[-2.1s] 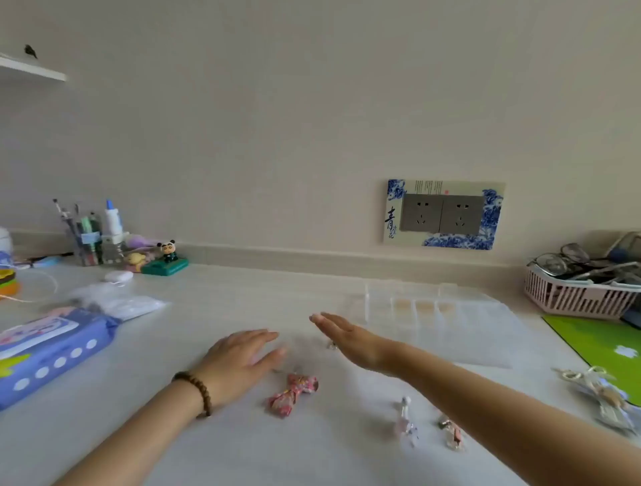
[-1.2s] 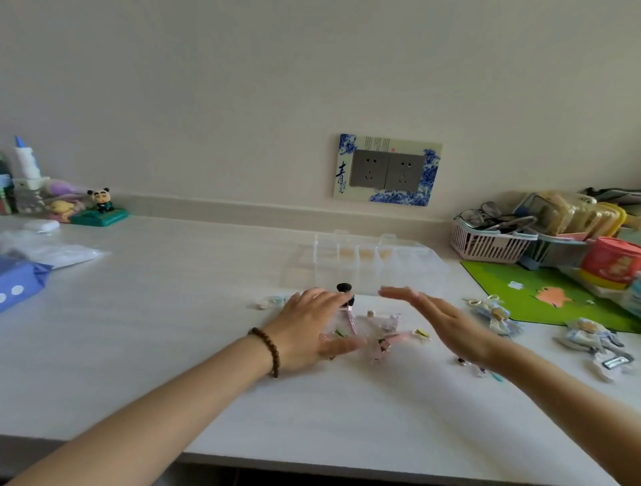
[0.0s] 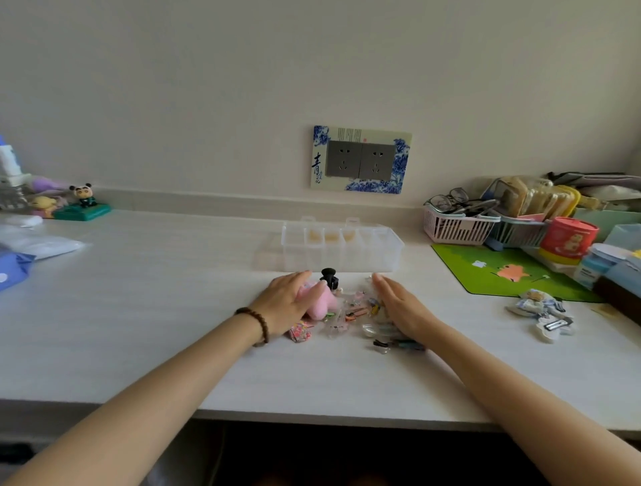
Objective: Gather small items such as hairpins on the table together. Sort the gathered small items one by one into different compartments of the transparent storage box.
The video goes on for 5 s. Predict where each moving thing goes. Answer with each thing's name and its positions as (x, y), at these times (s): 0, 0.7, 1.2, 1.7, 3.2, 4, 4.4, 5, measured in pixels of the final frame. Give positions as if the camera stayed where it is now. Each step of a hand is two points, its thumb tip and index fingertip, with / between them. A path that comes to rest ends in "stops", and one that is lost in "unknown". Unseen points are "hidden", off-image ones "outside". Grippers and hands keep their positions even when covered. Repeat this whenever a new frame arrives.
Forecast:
pink floral bow: (299, 332) (271, 318) (284, 323) (297, 328) stops
pink plush star: (319, 302) (313, 295) (313, 295) (326, 302) (317, 284) stops
blue lace bow: (375, 308) hidden hidden (362, 308) (352, 318) (396, 228) (385, 243) (381, 245)
blue lace bow: (536, 304) (528, 303) (490, 304) (387, 302) (360, 292) stops
cream bow-shaped hairpin: (380, 286) (354, 293) stops
blue oval hair clip: (404, 344) (386, 353) stops
clear oval hair clip: (379, 330) hidden hidden (350, 345) stops
left hand: (327, 283)/(312, 272) (471, 287)/(462, 274) (458, 286)/(459, 278) (336, 285)/(328, 274) (336, 242)/(337, 231) (340, 238)/(340, 230) (340, 240)/(342, 232) (338, 243)/(341, 238)
right hand: (374, 274)/(368, 275) (540, 267)/(520, 284) (498, 276)/(486, 300) (383, 267)/(367, 270) (367, 288)/(370, 289) (394, 210)/(399, 216) (384, 222)/(386, 226) (377, 231)/(379, 246)

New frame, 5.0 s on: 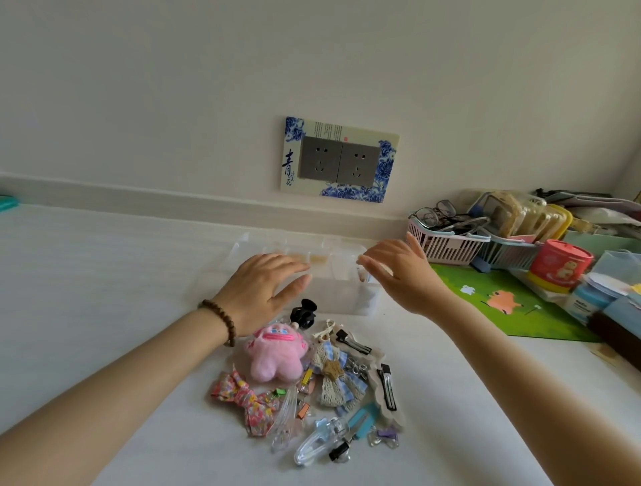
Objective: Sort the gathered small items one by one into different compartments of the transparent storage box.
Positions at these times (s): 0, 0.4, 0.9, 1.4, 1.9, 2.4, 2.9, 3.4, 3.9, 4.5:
blue lace bow: (335, 372) (335, 378) (332, 348) (386, 250) (365, 265) (361, 270) (357, 268) stops
beige fuzzy hair clip: (355, 345) (355, 345) (355, 345) (355, 345) (355, 345) (355, 345) (338, 343) (336, 302) (341, 267) (361, 277)
left hand: (309, 279)/(313, 262) (329, 350)/(336, 325) (326, 341)/(323, 324) (301, 249)/(304, 243) (298, 270)/(300, 262) (297, 275)/(298, 269) (295, 280)/(297, 258) (295, 282)/(298, 261) (294, 281)/(298, 263) (359, 281)/(363, 260)
right hand: (360, 258)/(360, 272) (329, 375)/(321, 345) (330, 354)/(333, 326) (380, 246)/(395, 251) (366, 248)/(363, 247) (377, 261)/(366, 277) (338, 347)/(339, 332) (334, 314)/(327, 293) (354, 260)/(355, 260) (369, 377)/(373, 359)

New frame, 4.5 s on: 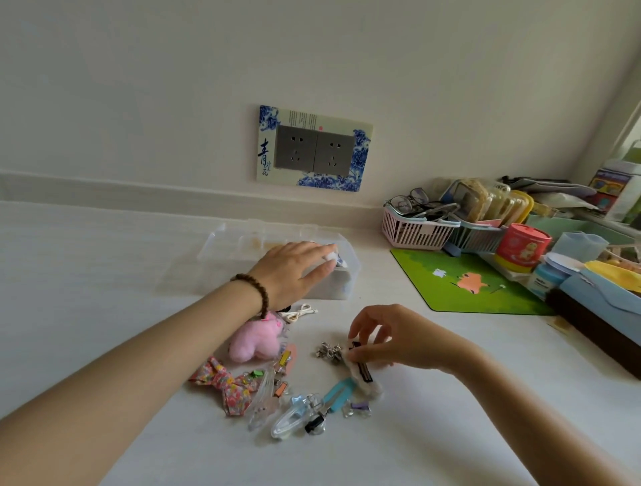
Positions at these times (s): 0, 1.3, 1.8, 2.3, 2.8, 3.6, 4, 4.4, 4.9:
pink plush star: (257, 339) (257, 339) (257, 339) (253, 331) (246, 274) (222, 260) stops
beige fuzzy hair clip: (363, 368) (328, 256) (323, 256) hidden hidden hidden hidden hidden hidden
small pale blue clear clip: hidden hidden hidden hidden (243, 318) (243, 318) (243, 318) (244, 310) (250, 237)
left hand: (333, 264)/(338, 246) (280, 262)/(285, 250) (279, 259)/(284, 251) (257, 328)/(264, 294) (257, 298)/(253, 252) (201, 255)/(209, 229) (211, 259)/(228, 240) (249, 314)/(241, 307) (236, 236)/(241, 236)
right hand: (344, 355)/(348, 338) (312, 243)/(318, 242) (312, 244)/(312, 248) (277, 292)/(275, 291) (247, 279)/(255, 267) (229, 207)/(230, 224) (246, 263)/(244, 267) (277, 288)/(269, 281) (253, 225)/(253, 220)

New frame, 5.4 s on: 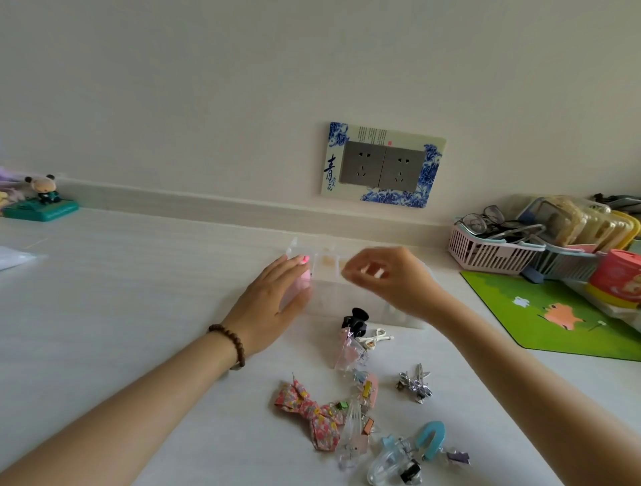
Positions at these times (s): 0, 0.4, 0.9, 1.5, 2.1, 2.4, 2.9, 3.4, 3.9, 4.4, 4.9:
thin pink hairpin: (345, 348) (343, 347) (361, 291) hidden hidden hidden hidden hidden hidden hidden hidden
translucent pink ornament clip: (355, 355) (355, 355) (355, 355) (355, 355) (354, 299) (341, 265) hidden hidden hidden hidden hidden
cream bow-shaped hairpin: (376, 339) (376, 339) (376, 339) (376, 339) (376, 339) (376, 339) (376, 339) (384, 332) (321, 259) (322, 276) hidden
left hand: (311, 287)/(312, 256) (307, 288)/(312, 264) (306, 286)/(312, 271) (307, 288)/(313, 270) (306, 286)/(313, 273) (306, 286)/(314, 272) (308, 288)/(314, 275) (302, 286)/(309, 287) (297, 279)/(312, 269) (300, 280)/(309, 281) (331, 303)/(335, 277)
right hand: (345, 273)/(341, 271) (345, 359)/(335, 335) (353, 288)/(350, 293) (343, 283)/(351, 288) (352, 299)/(355, 295) (331, 247)/(339, 255) (360, 302)/(361, 300) (383, 331)/(380, 325) (323, 252)/(323, 251) (390, 342)/(380, 335) (419, 395)/(412, 378)

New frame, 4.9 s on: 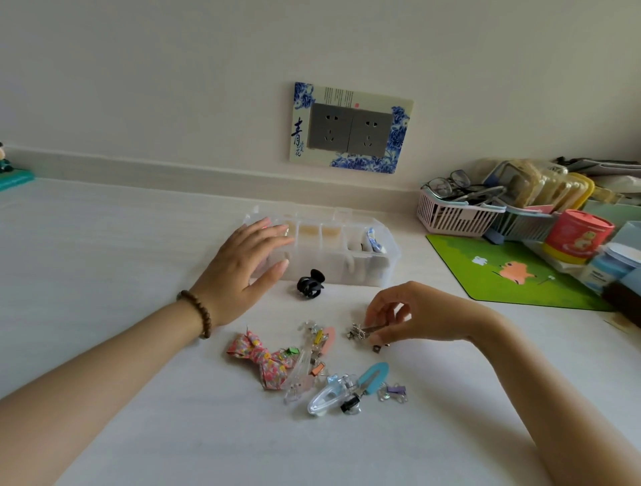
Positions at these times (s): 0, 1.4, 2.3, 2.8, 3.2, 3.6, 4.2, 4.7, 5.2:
pink floral bow: (261, 358) (261, 358) (261, 358) (261, 358) (261, 356) (276, 281) (359, 239) (353, 238) (351, 241)
silver metal hair clip: (361, 332) (279, 237) (279, 237) hidden hidden hidden hidden hidden hidden
silver metal hair clip: (380, 345) (380, 345) (330, 246) (284, 240) stops
left hand: (284, 259)/(293, 236) (258, 243)/(264, 215) (262, 246)/(266, 221) (259, 244)/(266, 220) (258, 244)/(265, 224) (258, 243)/(265, 223) (275, 251)/(281, 225) (276, 252)/(282, 227) (280, 257)/(285, 234)
right hand: (367, 340)/(363, 327) (295, 220)/(292, 215) (326, 239)/(334, 228) (292, 218)/(290, 215) (257, 356)/(264, 344) (271, 287)/(283, 295) (356, 216)/(363, 232) (358, 227)/(348, 245) (323, 285)/(318, 286)

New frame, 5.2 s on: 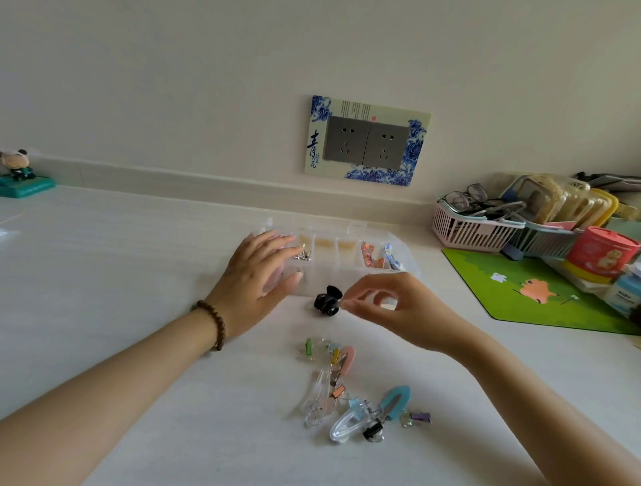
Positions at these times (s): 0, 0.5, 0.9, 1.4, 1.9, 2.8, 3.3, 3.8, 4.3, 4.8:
yellow binder clip: (335, 356) (349, 332) (344, 268) hidden hidden hidden hidden hidden hidden hidden
black claw clip: (329, 301) (329, 301) (329, 301) (329, 301) (329, 301) (331, 272) (324, 247) (324, 276) stops
pink oval hair clip: (344, 363) (344, 363) (344, 363) (344, 363) (344, 363) (344, 363) (344, 363) (344, 363) (346, 360) (348, 227)
left hand: (299, 272)/(303, 248) (296, 274)/(302, 252) (283, 261)/(289, 239) (281, 259)/(288, 237) (282, 261)/(288, 240) (281, 259)/(291, 246) stops
right hand: (343, 303)/(337, 304) (334, 347)/(329, 333) (341, 272)/(343, 267) (327, 251)/(326, 245) (335, 256)/(331, 250) (321, 280)/(323, 266) (316, 229)/(321, 247) (330, 231)/(324, 245) (348, 366)/(347, 353) (346, 220)/(342, 227)

